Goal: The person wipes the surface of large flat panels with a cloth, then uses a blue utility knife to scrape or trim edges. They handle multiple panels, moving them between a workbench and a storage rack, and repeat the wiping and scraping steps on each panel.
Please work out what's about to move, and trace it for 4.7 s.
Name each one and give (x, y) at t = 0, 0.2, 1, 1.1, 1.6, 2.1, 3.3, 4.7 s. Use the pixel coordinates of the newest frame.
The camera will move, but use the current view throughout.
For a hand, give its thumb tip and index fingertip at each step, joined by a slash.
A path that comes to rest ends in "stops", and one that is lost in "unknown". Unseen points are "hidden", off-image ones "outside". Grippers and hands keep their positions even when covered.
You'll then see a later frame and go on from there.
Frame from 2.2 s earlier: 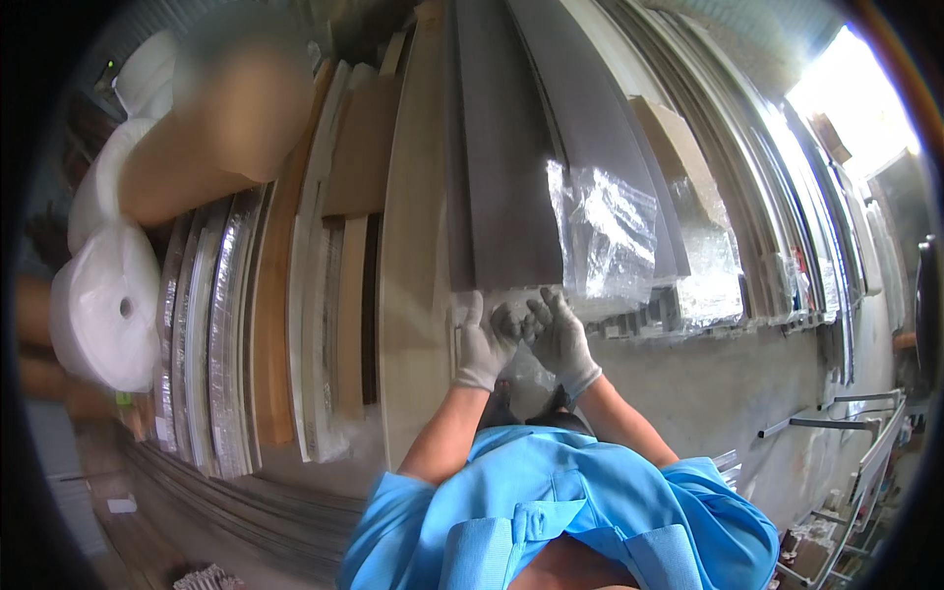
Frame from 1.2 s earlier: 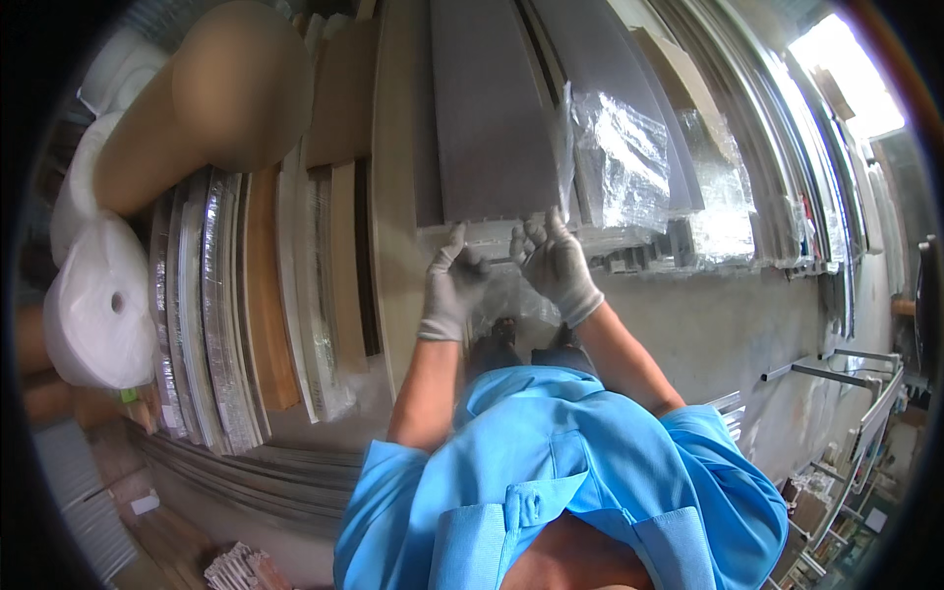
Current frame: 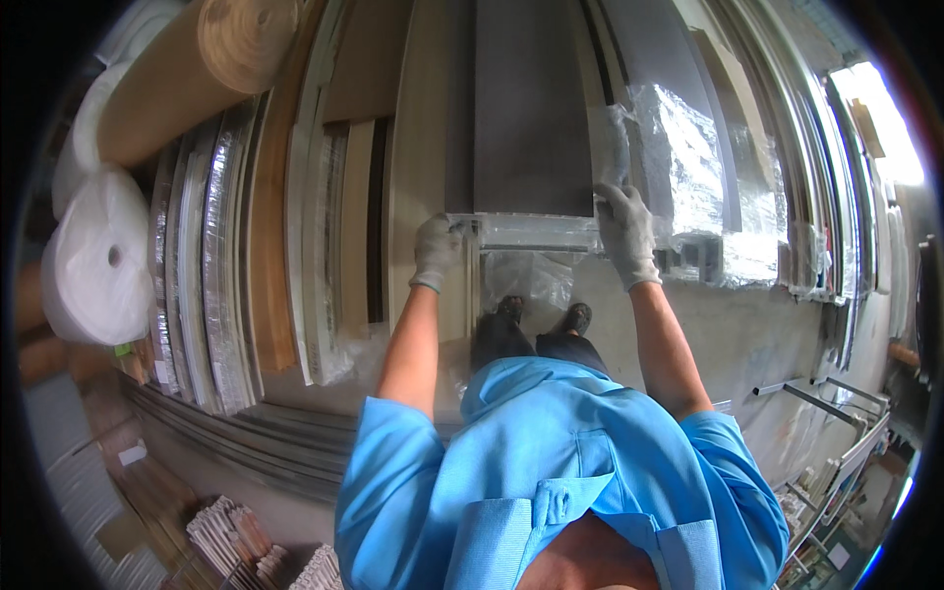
long dark gray panel: (527, 74) (529, 78) (540, 47) (549, 46) (574, 42) (576, 124) (562, 355) (564, 360)
clear plastic wrap: (528, 273) (528, 273) (550, 304) (558, 303) (557, 325) hidden hidden hidden
left hand: (451, 229)/(450, 217) (470, 228)/(463, 217) (466, 132)/(456, 147) (480, 138)/(463, 151) (507, 244)/(502, 243) (515, 361)/(508, 358) (542, 423)/(520, 392) (539, 290)/(498, 274)
right hand: (602, 205)/(598, 187) (606, 219)/(604, 208) (589, 346)/(587, 337) (597, 323)/(600, 314) (635, 251)/(612, 238) (609, 354)/(597, 334) (598, 440)/(608, 417) (606, 487)/(609, 479)

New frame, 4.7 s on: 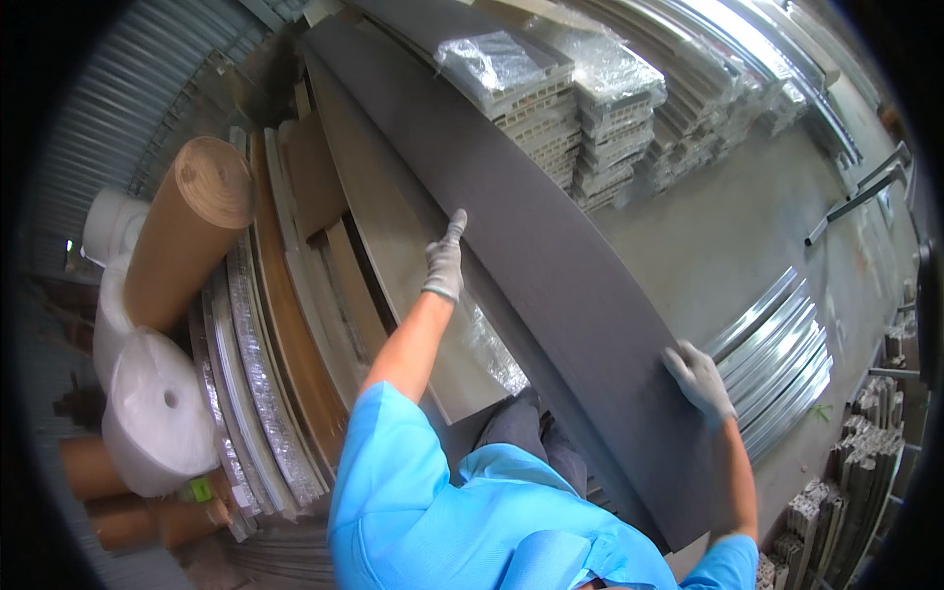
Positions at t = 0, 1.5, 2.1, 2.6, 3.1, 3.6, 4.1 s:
long dark gray panel: (524, 251) (498, 260) (659, 304) (745, 167) (826, 166) (847, 137) hidden
left hand: (465, 211)/(449, 238) (462, 276)/(482, 274) (570, 217)/(593, 216) (718, 118)/(713, 132) (814, 126)/(806, 136) (830, 103)/(831, 117) unknown
right hand: (668, 357)/(676, 357) (676, 451)/(693, 447) (723, 448)/(735, 447) (795, 388)/(797, 406) (858, 330)/(851, 361) (884, 244)/(886, 282) (904, 193)/(908, 225)

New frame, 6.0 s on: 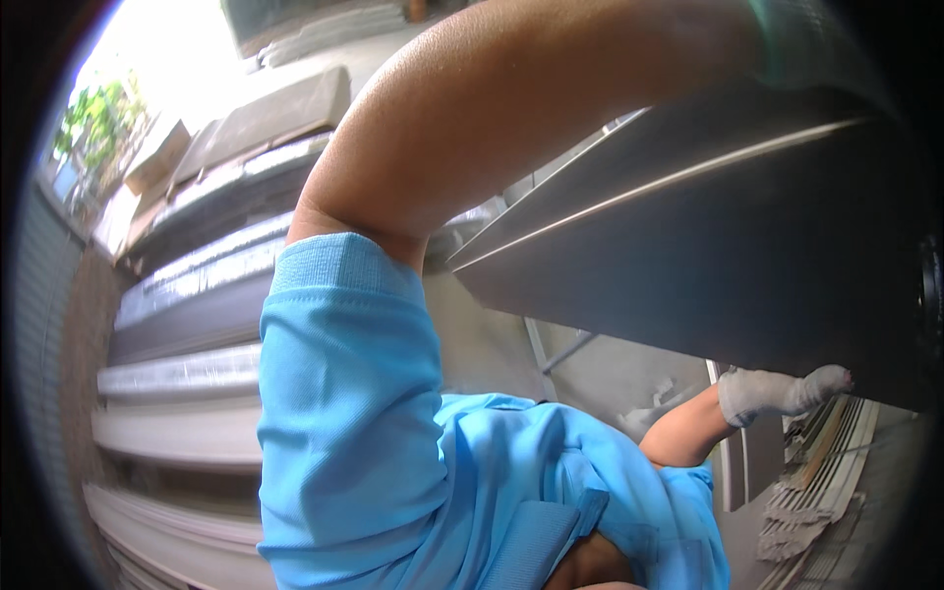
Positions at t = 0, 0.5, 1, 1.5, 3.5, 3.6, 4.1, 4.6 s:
long dark gray panel: (723, 236) (676, 193) (614, 131) (620, 136) (631, 200) (629, 199) (597, 141) (597, 141)
right hand: (834, 368)/(847, 344) (832, 346)/(848, 327) (750, 287)/(771, 304) (694, 298)/(708, 283) (611, 135)/(612, 141) (611, 136)/(610, 142) (614, 140)/(593, 135) (632, 162)/(612, 179)

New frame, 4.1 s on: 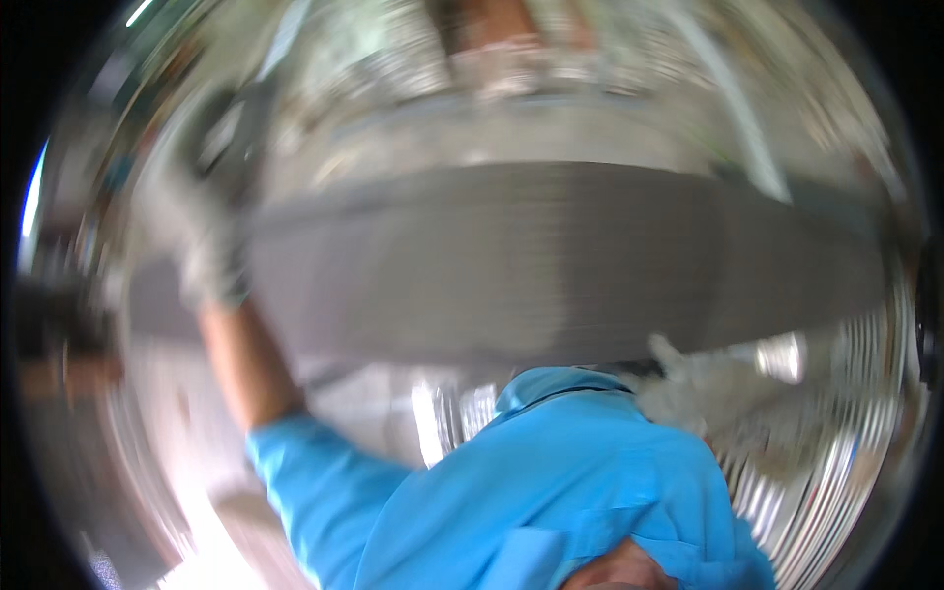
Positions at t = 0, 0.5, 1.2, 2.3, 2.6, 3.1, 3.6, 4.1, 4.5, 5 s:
long black edge strip: hidden (323, 350) (360, 375) (769, 342) (820, 313) (796, 283) (754, 309) (748, 190) hidden hidden
left hand: (253, 116)/(252, 95) (270, 368)/(276, 363) (364, 408)/(389, 389) (794, 361)/(807, 335) (823, 321)/(832, 304) (833, 310)/(837, 301) (812, 290)/(818, 279) (814, 249)/(801, 226) (891, 288)/(886, 271) (845, 223)/(835, 205)
right hand: (655, 346)/(602, 362) (686, 316)/(650, 325) (490, 419)/(461, 369) (816, 402)/(812, 383) (859, 391)/(858, 379) (882, 313)/(884, 305) (868, 284)/(866, 278) (861, 302)/(867, 295) (856, 404)/(855, 405) (836, 450)/(839, 449)

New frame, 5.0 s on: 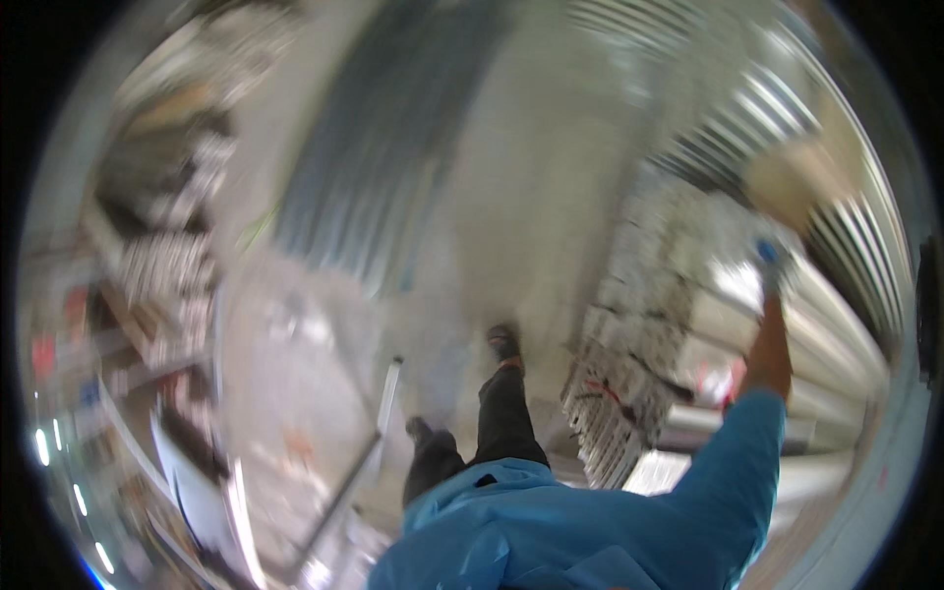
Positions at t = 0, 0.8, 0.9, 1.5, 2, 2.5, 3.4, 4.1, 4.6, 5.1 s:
long black edge strip: hidden (218, 571) (228, 582) outside (167, 516) (175, 501) (181, 489) (180, 503) (187, 517) (197, 512)
blue utility knife: (767, 252) (186, 455) (188, 536) (76, 470) (133, 360) (146, 397) (151, 401) (151, 436) (133, 421) (156, 428)
left hand: (178, 514)/(174, 509) (197, 536)/(183, 529) (203, 549)/(192, 547) outside (176, 531)/(172, 525) (171, 445)/(161, 436) (198, 426)/(177, 418) (184, 453)/(177, 447) (188, 479)/(183, 473) (197, 520)/(194, 517)
right hand: (758, 244)/(763, 232) (205, 440)/(186, 408) (197, 515)/(169, 502) (92, 459)/(86, 448) (149, 355)/(152, 340) (171, 401)/(170, 391) (168, 403)/(174, 393) (164, 421)/(162, 416) (149, 404)/(142, 399) (170, 411)/(163, 406)

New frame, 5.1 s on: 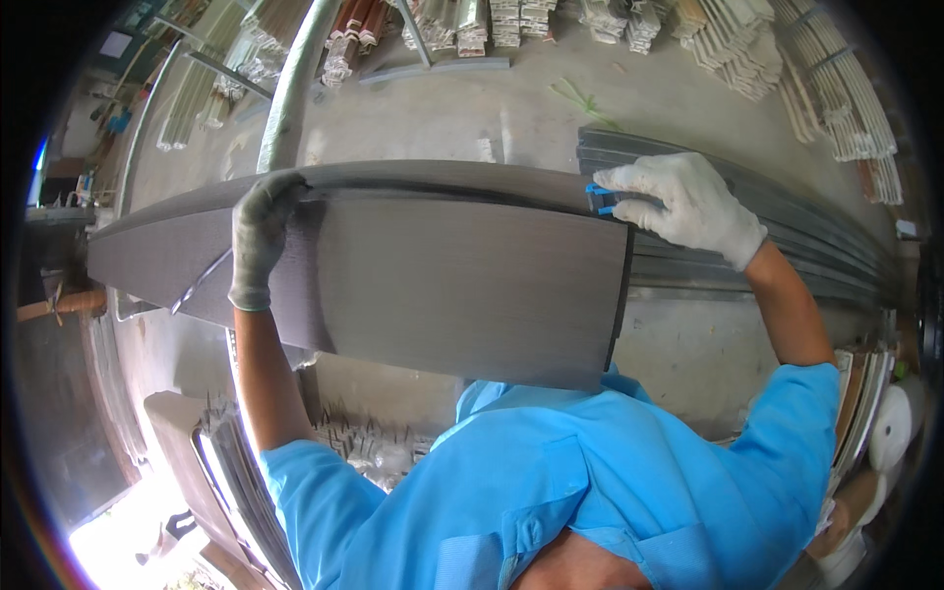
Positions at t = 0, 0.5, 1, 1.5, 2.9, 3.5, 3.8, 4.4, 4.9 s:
long black edge strip: (317, 186) (339, 185) (327, 183) (267, 202) (201, 225) (202, 200) (211, 199) (183, 207) (171, 208)
blue utility knife: (612, 199) (466, 182) (533, 182) (425, 160) (253, 177) (261, 180) (232, 191) (191, 197) (185, 193)
left hand: (300, 189)/(300, 181) (318, 191)/(314, 189) (319, 184)/(316, 183) (231, 220)/(236, 208) (164, 267)/(156, 253) (159, 215)/(159, 216) (161, 212)/(161, 213) (160, 212)/(159, 212) (166, 207)/(165, 205)
right hand: (620, 215)/(609, 184) (476, 193)/(466, 173) (521, 188)/(515, 170) (418, 176)/(412, 149) (251, 189)/(250, 172) (261, 193)/(261, 171) (231, 202)/(230, 184) (191, 205)/(194, 195) (188, 199)/(189, 188)

